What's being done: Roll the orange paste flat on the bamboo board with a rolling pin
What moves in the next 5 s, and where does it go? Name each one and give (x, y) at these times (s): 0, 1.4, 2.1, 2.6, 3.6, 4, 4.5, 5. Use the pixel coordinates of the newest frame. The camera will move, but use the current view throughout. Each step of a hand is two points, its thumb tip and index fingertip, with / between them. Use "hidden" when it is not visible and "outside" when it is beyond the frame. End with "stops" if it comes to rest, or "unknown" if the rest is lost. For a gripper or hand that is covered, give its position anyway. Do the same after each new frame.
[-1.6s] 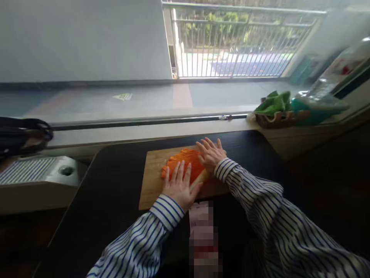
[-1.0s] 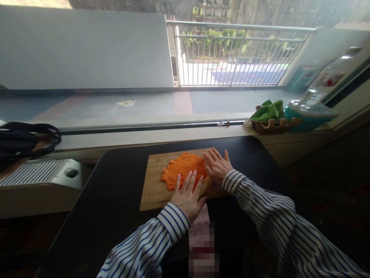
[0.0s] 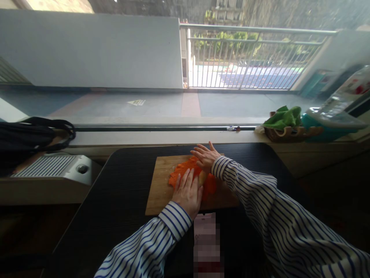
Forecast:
wooden rolling pin: (202, 178) (212, 180) (215, 179) (211, 174) (211, 177) (214, 175) (190, 179) (176, 181)
left hand: (200, 188)/(199, 175) (211, 200)/(213, 182) (218, 206)/(222, 189) (202, 201)/(209, 180) (208, 208)/(216, 186) (207, 201)/(215, 185) (173, 196)/(184, 181) (155, 187)/(167, 179)
right hand: (196, 161)/(191, 152) (210, 167)/(202, 154) (218, 170)/(210, 158) (212, 164)/(205, 154) (210, 164)/(203, 153) (215, 166)/(210, 157) (202, 175)/(199, 170) (189, 183)/(189, 178)

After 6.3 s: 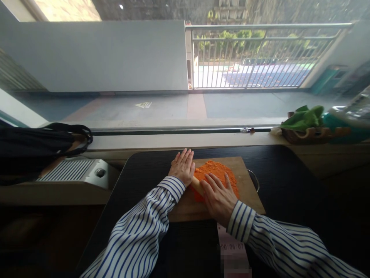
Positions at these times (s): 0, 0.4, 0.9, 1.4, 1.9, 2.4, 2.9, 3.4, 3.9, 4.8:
wooden rolling pin: (197, 185) (199, 183) (192, 183) (200, 180) (197, 181) (202, 178) (206, 174) (202, 175) (205, 171) (194, 173)
left hand: (193, 163)/(193, 153) (197, 160)/(197, 150) (187, 164)/(187, 155) (194, 156)/(194, 147) (191, 159)/(190, 150) (196, 154)/(194, 145) (200, 146)/(198, 141) (198, 151)/(196, 144) (203, 144)/(201, 138) (190, 158)/(187, 153)
right hand: (205, 193)/(200, 181) (207, 191)/(203, 179) (202, 198)/(196, 184) (210, 184)/(207, 180) (207, 191)/(202, 180) (210, 182)/(207, 175) (215, 172)/(211, 166) (204, 187)/(202, 170) (210, 173)/(209, 161) (211, 175)/(198, 169)

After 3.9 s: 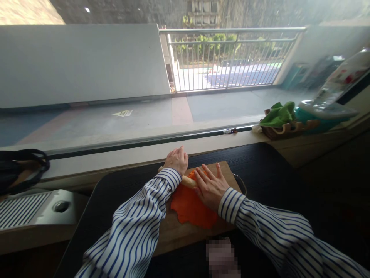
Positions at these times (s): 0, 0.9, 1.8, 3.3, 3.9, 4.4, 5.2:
wooden rolling pin: (190, 183) (179, 188) (183, 180) (181, 180) (188, 181) (186, 179) (186, 179)
left hand: (185, 153)/(183, 147) (172, 172)/(169, 166) (172, 172)/(170, 161) (173, 170)/(171, 160) (172, 176)/(169, 164) (171, 171)/(169, 161) (171, 171)/(169, 161)
right hand: (195, 187)/(193, 172) (196, 188)/(181, 183) (180, 169)/(177, 164) (182, 169)/(179, 159) (196, 167)/(195, 157) (193, 163)/(192, 155) (192, 163)/(191, 154)

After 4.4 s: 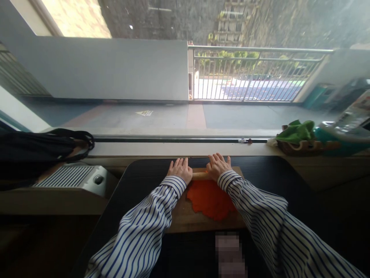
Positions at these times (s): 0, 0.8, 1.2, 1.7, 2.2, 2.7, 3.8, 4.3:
wooden rolling pin: (200, 176) (200, 176) (200, 177) (200, 188) (198, 199) (204, 193) (206, 170) (208, 176)
left hand: (188, 166)/(187, 158) (188, 166)/(186, 157) (188, 169)/(187, 160) (190, 188)/(186, 176) (188, 208)/(185, 192) (184, 198)/(189, 190) (195, 161)/(193, 158) (200, 174)/(193, 165)
right hand: (209, 162)/(207, 156) (207, 162)/(207, 155) (206, 166)/(206, 158) (207, 188)/(208, 174) (211, 212)/(208, 191) (224, 197)/(216, 188) (214, 158)/(213, 155) (218, 170)/(217, 162)

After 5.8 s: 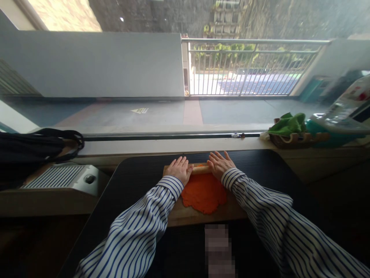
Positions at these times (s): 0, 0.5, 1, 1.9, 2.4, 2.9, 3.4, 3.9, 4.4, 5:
wooden rolling pin: (201, 170) (201, 175) (202, 185) (198, 177) (203, 187) (202, 186) (202, 186) (207, 201) (202, 183) (207, 201)
left hand: (192, 166)/(188, 161) (192, 174)/(189, 166) (191, 194)/(190, 180) (188, 168)/(186, 159) (194, 188)/(190, 175) (196, 185)/(190, 171) (196, 186)/(193, 173) (199, 213)/(196, 192) (197, 178)/(192, 168) (199, 214)/(196, 194)
right hand: (208, 162)/(207, 156) (211, 172)/(210, 164) (215, 189)/(213, 176) (207, 164)/(207, 158) (213, 184)/(213, 171) (211, 181)/(211, 170) (212, 182)/(212, 170) (218, 210)/(216, 191) (209, 175)/(209, 166) (219, 213)/(216, 193)

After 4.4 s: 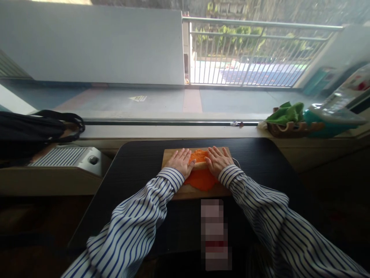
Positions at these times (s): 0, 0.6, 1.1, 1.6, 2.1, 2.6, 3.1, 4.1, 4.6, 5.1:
wooden rolling pin: (200, 166) (204, 181) (202, 174) (202, 171) (203, 180) (202, 183) (203, 182) (205, 172) (205, 180) (204, 172)
left hand: (195, 161)/(191, 152) (196, 190)/(194, 174) (197, 176)/(193, 163) (197, 168)/(194, 158) (196, 187)/(195, 172) (186, 186)/(190, 176) (197, 173)/(194, 164) (184, 159)/(182, 150) (187, 168)/(184, 157) (188, 156)/(183, 148)
right hand: (206, 159)/(207, 151) (214, 190)/(212, 174) (210, 176)/(210, 163) (209, 168)/(209, 157) (215, 187)/(211, 173) (220, 186)/(214, 180) (209, 169)/(205, 163) (222, 156)/(220, 152) (222, 168)/(220, 158) (219, 154)/(218, 146)

